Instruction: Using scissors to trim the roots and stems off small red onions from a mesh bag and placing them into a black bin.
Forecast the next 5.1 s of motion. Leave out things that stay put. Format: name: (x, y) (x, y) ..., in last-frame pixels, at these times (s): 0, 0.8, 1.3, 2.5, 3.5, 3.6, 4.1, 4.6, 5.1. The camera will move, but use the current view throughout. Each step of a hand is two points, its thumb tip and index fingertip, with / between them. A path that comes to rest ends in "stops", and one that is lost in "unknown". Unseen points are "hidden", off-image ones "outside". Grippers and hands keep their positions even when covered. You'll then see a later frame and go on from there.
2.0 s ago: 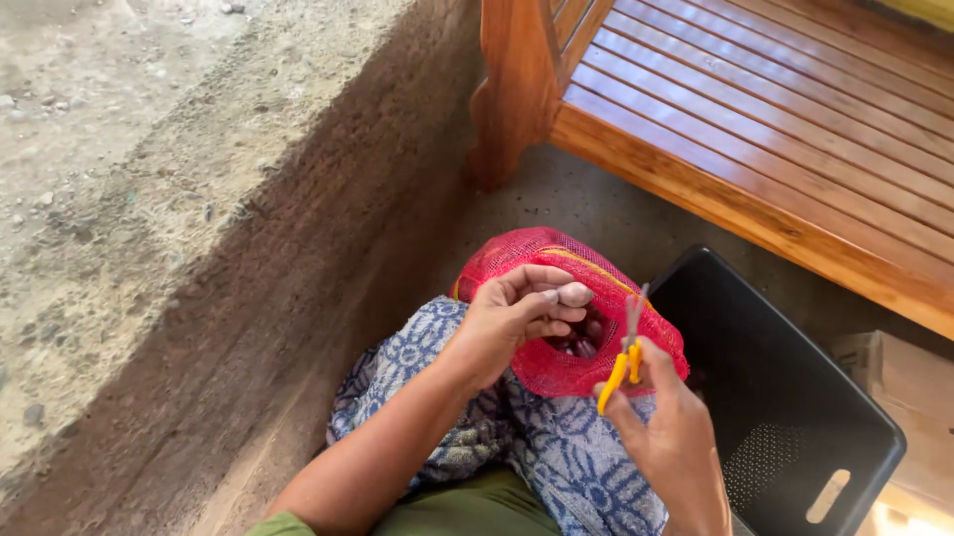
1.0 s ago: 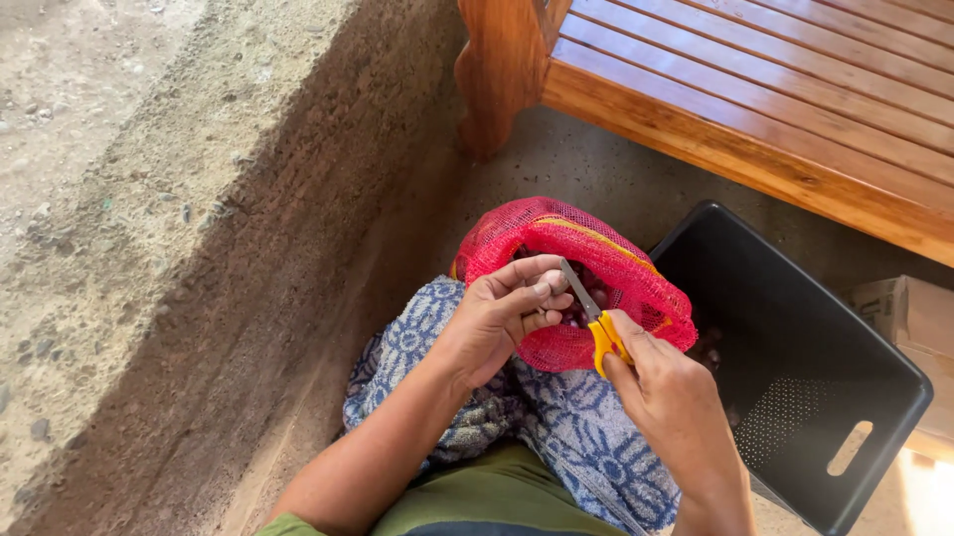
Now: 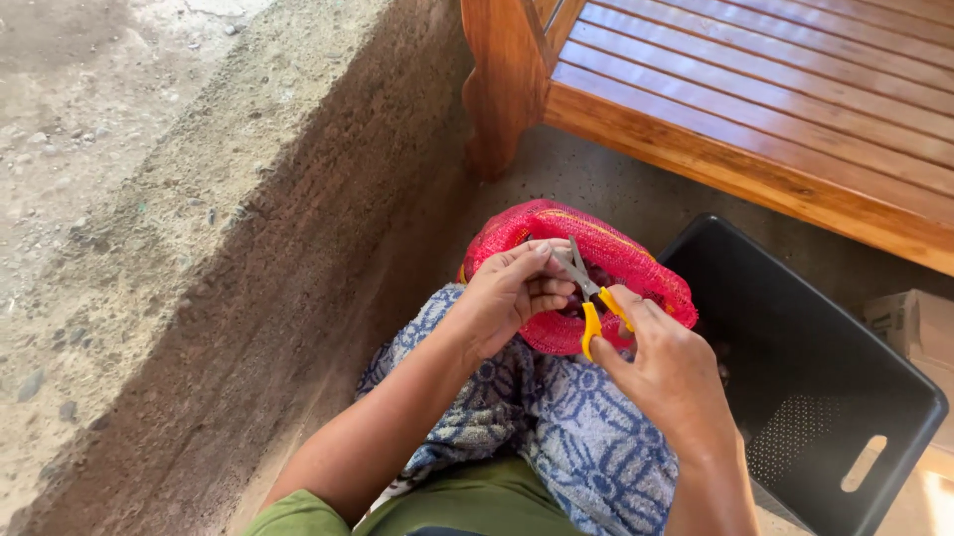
yellow-handled scissors: (593, 298) (595, 297) (592, 298) (597, 296) (612, 296) (613, 295) (615, 305) (589, 311) (586, 311)
left hand: (541, 247)/(562, 250) (543, 240)/(552, 274) (544, 243)/(552, 277) (549, 238)/(554, 274) (538, 238)/(570, 237) (541, 240)/(570, 241) (554, 245)/(576, 252) (546, 255)/(560, 263) (563, 275)/(570, 270)
right hand: (592, 344)/(616, 291) (603, 332)/(616, 291) (597, 341)/(615, 291) (605, 340)/(622, 289) (599, 341)/(616, 296) (601, 344)/(617, 299) (607, 351)/(621, 307) (589, 358)/(606, 307) (583, 357)/(581, 320)

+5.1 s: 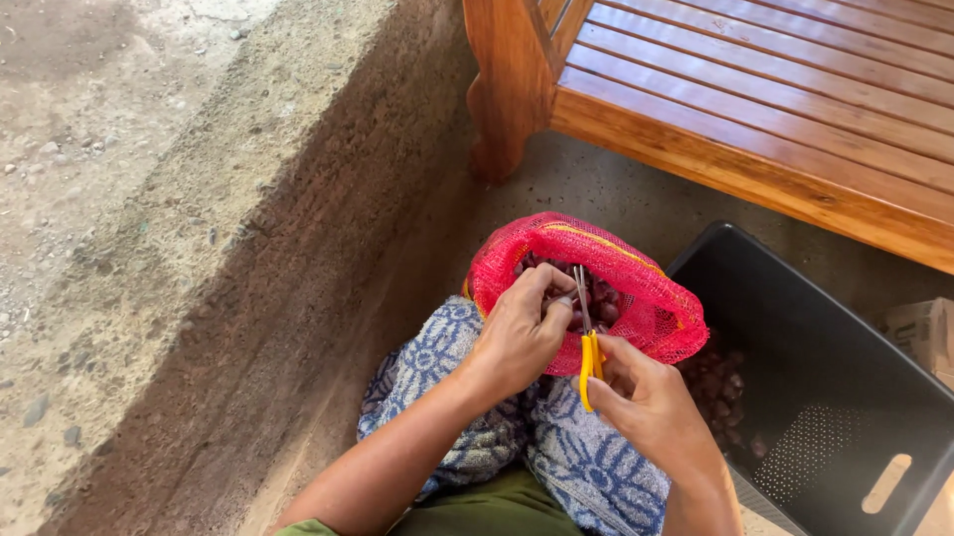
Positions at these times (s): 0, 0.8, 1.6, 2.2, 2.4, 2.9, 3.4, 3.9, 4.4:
yellow-handled scissors: (587, 333) (586, 338) (593, 335) (673, 323) (719, 340) (737, 389) (812, 330) (582, 265) (618, 269)
small red onion: (560, 301) (556, 304) (555, 305) (640, 337) (667, 347) hidden hidden hidden hidden
left hand: (561, 299)/(569, 293) (559, 302)/(564, 293) (560, 305)/(568, 298) (629, 312)/(647, 309) (638, 298)/(650, 303) (570, 323)/(567, 310) (570, 279)/(568, 273) (577, 298)/(576, 284) (591, 293)/(593, 290)
right hand: (583, 382)/(583, 342) (587, 382)/(576, 349) (587, 384)/(581, 350) (618, 345)/(642, 312) (662, 364)/(691, 330) (726, 405)/(733, 399) (748, 358)/(768, 322) (577, 308)/(573, 278) (605, 311)/(611, 276)

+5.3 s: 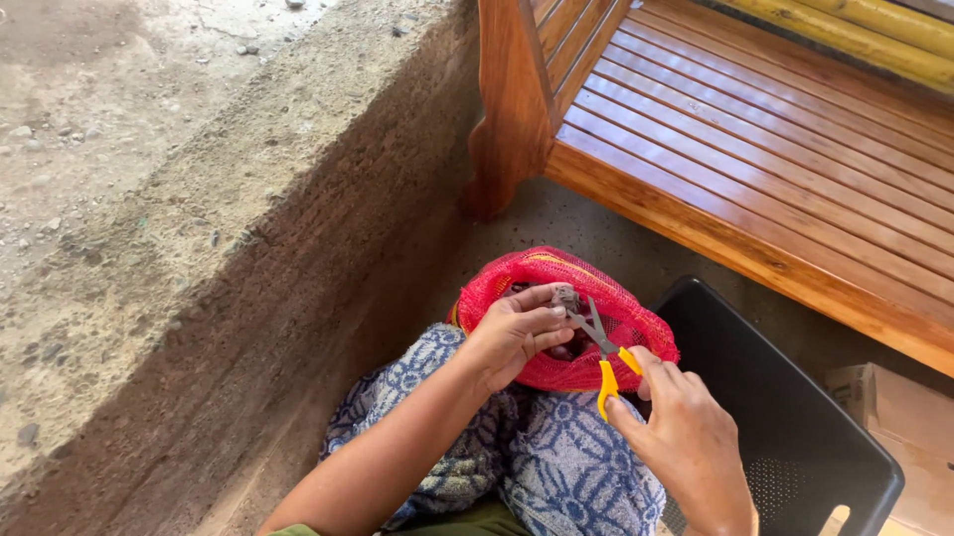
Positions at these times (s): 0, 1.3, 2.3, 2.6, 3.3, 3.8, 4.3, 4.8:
yellow-handled scissors: (608, 350) (622, 326) (590, 330) (591, 333) (587, 336) (595, 332) (593, 328) (596, 336)
left hand: (557, 306)/(568, 292) (542, 299)/(545, 272) (552, 304)/(558, 277) (551, 306)/(557, 277) (548, 295)/(568, 277) (540, 289)/(561, 280) (539, 290)/(554, 275) (532, 283)/(558, 276)
right hand: (605, 400)/(635, 347) (617, 373)/(644, 320) (592, 369)/(609, 329) (579, 379)/(615, 330) (580, 381)/(607, 333) (584, 378)/(618, 332) (582, 378)/(618, 326) (590, 385)/(621, 330)

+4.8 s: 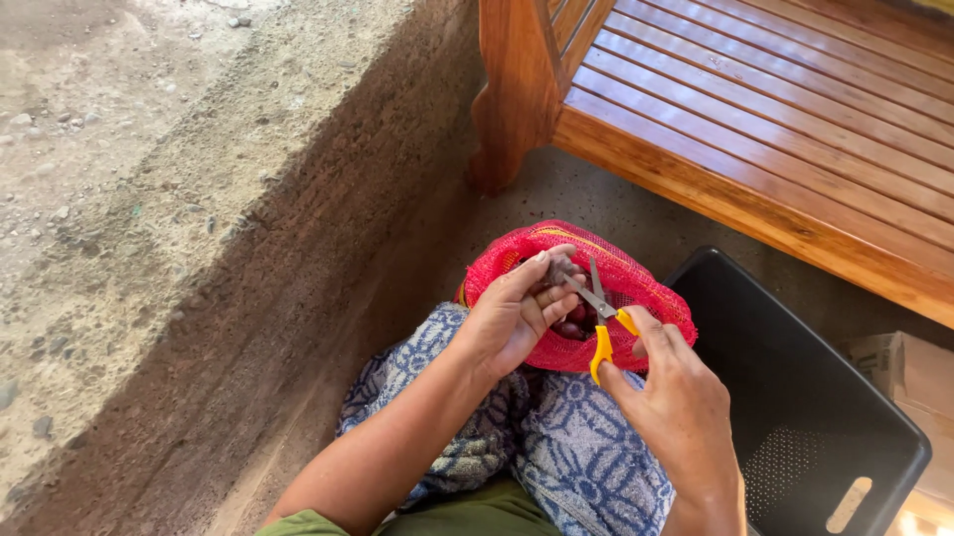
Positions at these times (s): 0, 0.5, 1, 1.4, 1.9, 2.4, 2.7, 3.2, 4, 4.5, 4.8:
left hand: (539, 258)/(566, 250) (538, 261)/(562, 252) (536, 269)/(571, 244) (556, 283)/(571, 246) (547, 271)/(572, 255) stops

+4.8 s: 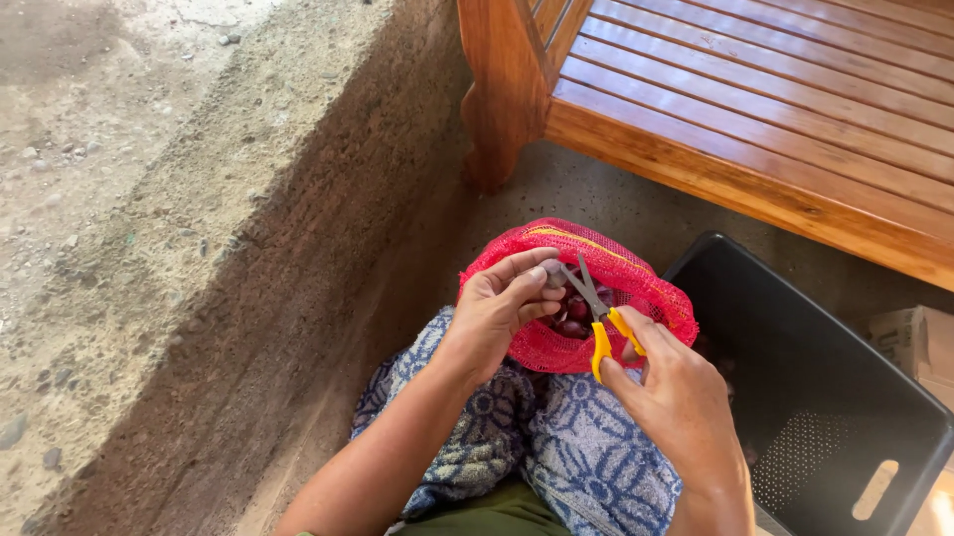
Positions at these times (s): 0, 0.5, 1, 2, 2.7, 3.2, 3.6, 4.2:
yellow-handled scissors: (601, 313) (594, 314) (591, 313) (586, 319) (588, 322) (597, 323) (617, 319) (633, 275)
small red onion: (552, 274) (549, 278) (548, 285) (547, 287) (556, 290) (556, 278) (559, 281) (571, 284)
left hand: (540, 271)/(554, 254) (541, 271)/(559, 256) (537, 275)/(552, 265) (549, 296)/(560, 276) (553, 287)/(572, 272) (549, 289)/(561, 257) (552, 296)/(560, 259) (564, 265)/(575, 265)
right hand: (599, 359)/(625, 308) (598, 362)/(619, 306) (596, 360)/(615, 308) (592, 369)/(609, 314) (592, 360)/(586, 323) (592, 377)/(621, 312) (606, 367)/(633, 315) (599, 307)/(629, 262)

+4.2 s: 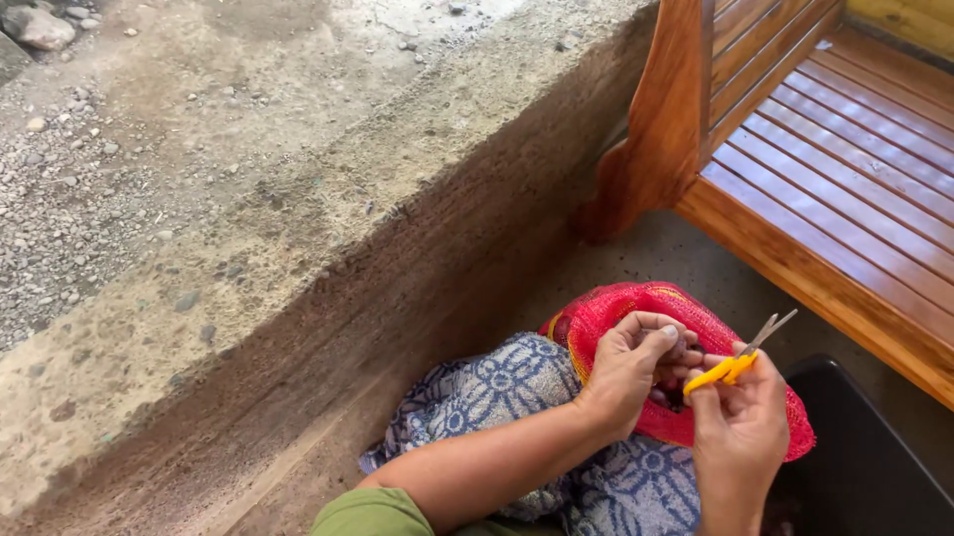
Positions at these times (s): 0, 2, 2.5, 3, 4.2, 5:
yellow-handled scissors: (741, 356) hidden hidden (849, 469) (726, 385) (729, 392)
left hand: (671, 326)/(681, 329) (669, 345)/(665, 345) (677, 372)/(677, 366) (675, 355)/(677, 364) (666, 358)/(667, 355) (648, 357)/(643, 358)
right hand: (697, 376)/(739, 343) outside unknown

